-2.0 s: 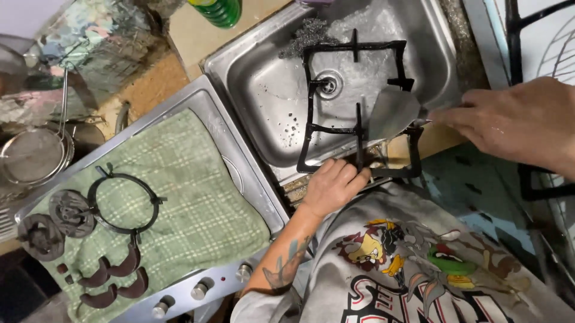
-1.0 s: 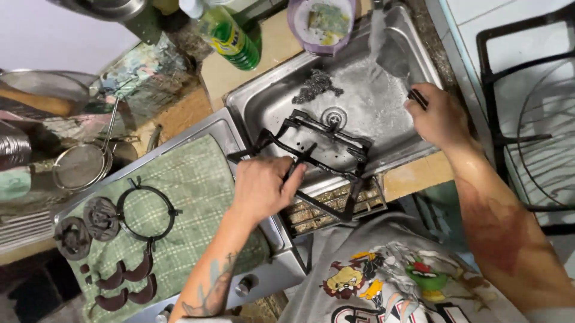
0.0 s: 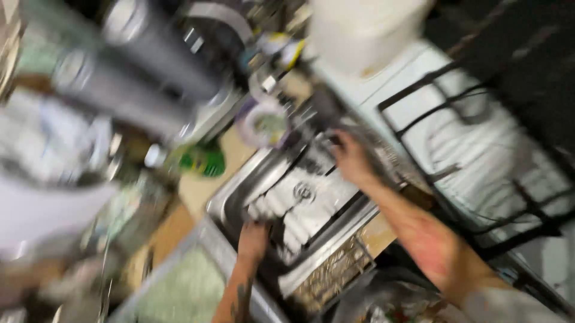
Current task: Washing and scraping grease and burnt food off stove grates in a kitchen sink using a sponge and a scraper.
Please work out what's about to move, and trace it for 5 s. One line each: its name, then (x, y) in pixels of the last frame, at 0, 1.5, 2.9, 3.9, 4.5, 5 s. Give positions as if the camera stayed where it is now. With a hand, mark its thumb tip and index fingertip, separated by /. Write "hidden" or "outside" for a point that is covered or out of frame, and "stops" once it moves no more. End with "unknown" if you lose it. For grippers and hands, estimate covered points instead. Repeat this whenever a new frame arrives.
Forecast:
metal scraper with dark handle: (319, 130) hidden hidden (327, 141) stops
yellow-green sponge: (265, 126) (260, 123) (329, 169) (269, 211) (275, 225) (296, 233)
left hand: (267, 231)/(267, 230) (295, 164)/(292, 158) (302, 138)/(304, 131) (269, 228)/(269, 231) (276, 229)/(276, 223) (277, 227)/(277, 222)
right hand: (332, 144)/(333, 131) (266, 134)/(259, 123) (328, 167)/(326, 160) (275, 213)/(275, 206) (284, 223)/(283, 215) (305, 232)/(304, 224)

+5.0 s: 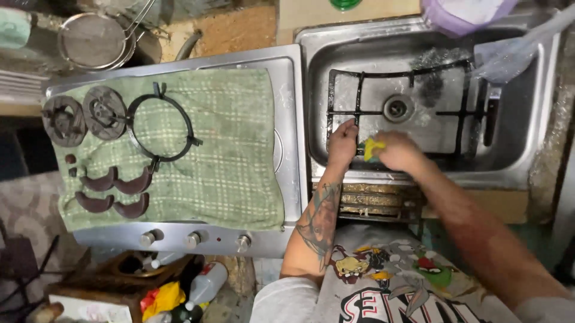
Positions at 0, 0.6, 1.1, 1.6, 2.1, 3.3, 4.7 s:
yellow-green sponge: (372, 149) outside (456, 11) (483, 92) outside outside outside
purple plastic bowl: (467, 11) (467, 11) (470, 21) (476, 36) outside outside outside
green dish soap bottle: (345, 4) (345, 4) (345, 4) (345, 4) (345, 4) (378, 51) (425, 48)
left hand: (356, 127)/(354, 121) (387, 101)/(386, 80) (442, 40)/(421, 47) (453, 72)/(434, 30) outside (440, 9)/outside outside
right hand: (372, 152)/(375, 143) outside (447, 18)/outside (495, 71)/(482, 74) outside (362, 75)/(412, 17) (443, 45)/(408, 52)

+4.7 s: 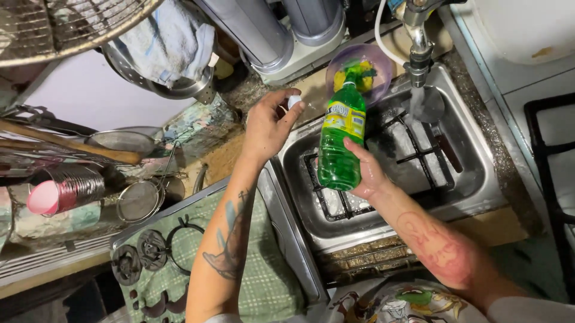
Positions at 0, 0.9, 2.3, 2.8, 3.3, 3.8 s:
yellow-green sponge: (357, 76) (357, 76) (388, 122) (393, 86) (410, 115) (415, 138)
purple plastic bowl: (359, 75) (359, 75) (417, 109) (403, 84) (374, 66) (375, 83)
green dish soap bottle: (342, 135) (280, 91) (279, 100) stops
white bottle cap: (295, 103) hidden (261, 75) stops
left hand: (301, 102)/(297, 92) (264, 86)/(267, 77) (386, 116)/(373, 110) (373, 95)/(364, 91) (339, 73)/(332, 73) (418, 152)/(418, 151)
right hand: (342, 137)/(328, 144) (281, 116)/(288, 79) (385, 128)/(384, 111) (393, 91)/(396, 86) (419, 103)/(424, 93) (423, 124)/(427, 125)

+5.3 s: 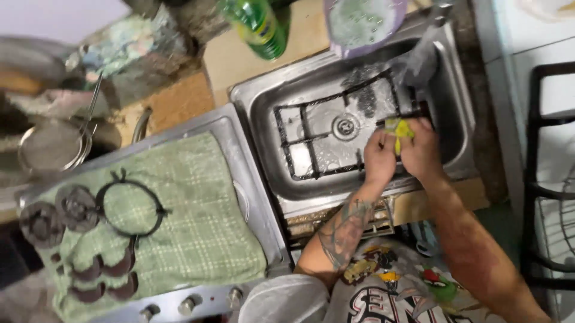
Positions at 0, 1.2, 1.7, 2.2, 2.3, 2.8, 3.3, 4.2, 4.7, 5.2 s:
yellow-green sponge: (402, 132) (326, 99) (306, 121) (310, 140) (334, 131) (358, 137) (389, 127) (367, 22) stops
steel wool scrubber: (362, 92) (362, 92) (362, 92) (362, 92) (362, 92) (362, 92) (362, 92) (362, 92) (368, 82) (368, 80)
left hand: (389, 131)/(392, 135) (342, 140)/(348, 141) (313, 175)/(314, 174) (313, 165)/(315, 169) (309, 163)/(315, 166) (311, 160)/(312, 156) (315, 155)/(314, 154) (330, 140)/(330, 134) (361, 79)/(349, 84) (354, 88)/(348, 89)
right hand: (403, 133)/(404, 124) (332, 103)/(327, 93) (304, 126)/(297, 118) (302, 142)/(299, 144) (323, 138)/(326, 133) (352, 143)/(349, 133) (374, 128)/(383, 136) (382, 33)/(383, 16) (376, 108)/(379, 103) (396, 102)/(397, 95)

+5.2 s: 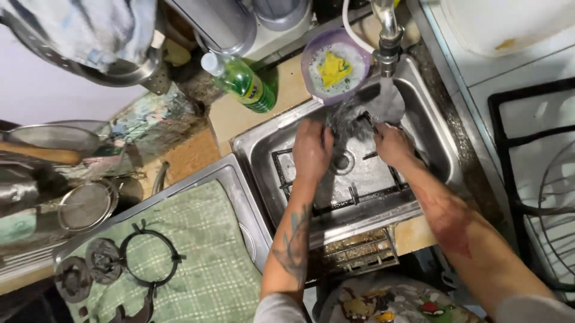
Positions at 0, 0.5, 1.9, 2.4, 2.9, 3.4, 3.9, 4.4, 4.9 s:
black rectangular stove grate: (346, 163) (346, 163) (346, 163) (339, 166) (340, 160) (325, 161) (343, 153) (338, 158) (339, 156)
metal scraper with dark handle: (394, 121) hidden (413, 67) hidden hidden hidden hidden hidden hidden
steel wool scrubber: (341, 121) (321, 50) (330, 56) stops
left hand: (328, 130)/(324, 131) (324, 65)/(310, 64) (383, 121)/(377, 112) (378, 132)/(373, 135) (381, 131)/(383, 136) (372, 117)/(371, 111) (322, 163)/(316, 161) (318, 159)/(316, 169) (317, 157)/(314, 167)
right hand: (376, 135)/(377, 129) (370, 68)/(366, 83) (405, 82)/(405, 73) (373, 72)/(369, 91) (395, 117)/(390, 131) (366, 99)/(371, 120) (381, 72)/(382, 79) (380, 125)/(380, 118) (360, 110)/(367, 113)

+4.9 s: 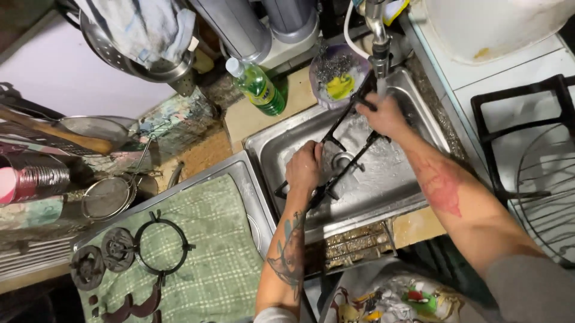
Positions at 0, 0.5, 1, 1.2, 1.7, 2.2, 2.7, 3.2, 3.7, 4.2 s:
black rectangular stove grate: (340, 146) (342, 131) (338, 129) (337, 126) (333, 132) (337, 127) (334, 126) (345, 119) (333, 122) (348, 132)
metal scraper with dark handle: hidden hidden hidden hidden hidden (391, 63) (409, 68) (370, 143) (362, 127) (384, 166)
left hand: (320, 144)/(317, 155) (330, 126)/(324, 133) (329, 125)/(326, 120) (333, 123)/(332, 117) (320, 134)/(318, 128) (326, 132)/(321, 133) (322, 126)/(314, 130) (335, 116)/(330, 120) (331, 113)/(326, 115) (386, 100)/(388, 92)
right hand: (358, 106)/(365, 110) (394, 78)/(395, 83) (355, 105)/(344, 101) (399, 98)/(390, 88) (390, 88)/(388, 92) (375, 73)/(373, 72) (414, 90)/(416, 88) (396, 159)/(396, 143) (374, 156)/(369, 142) (401, 183)/(395, 176)

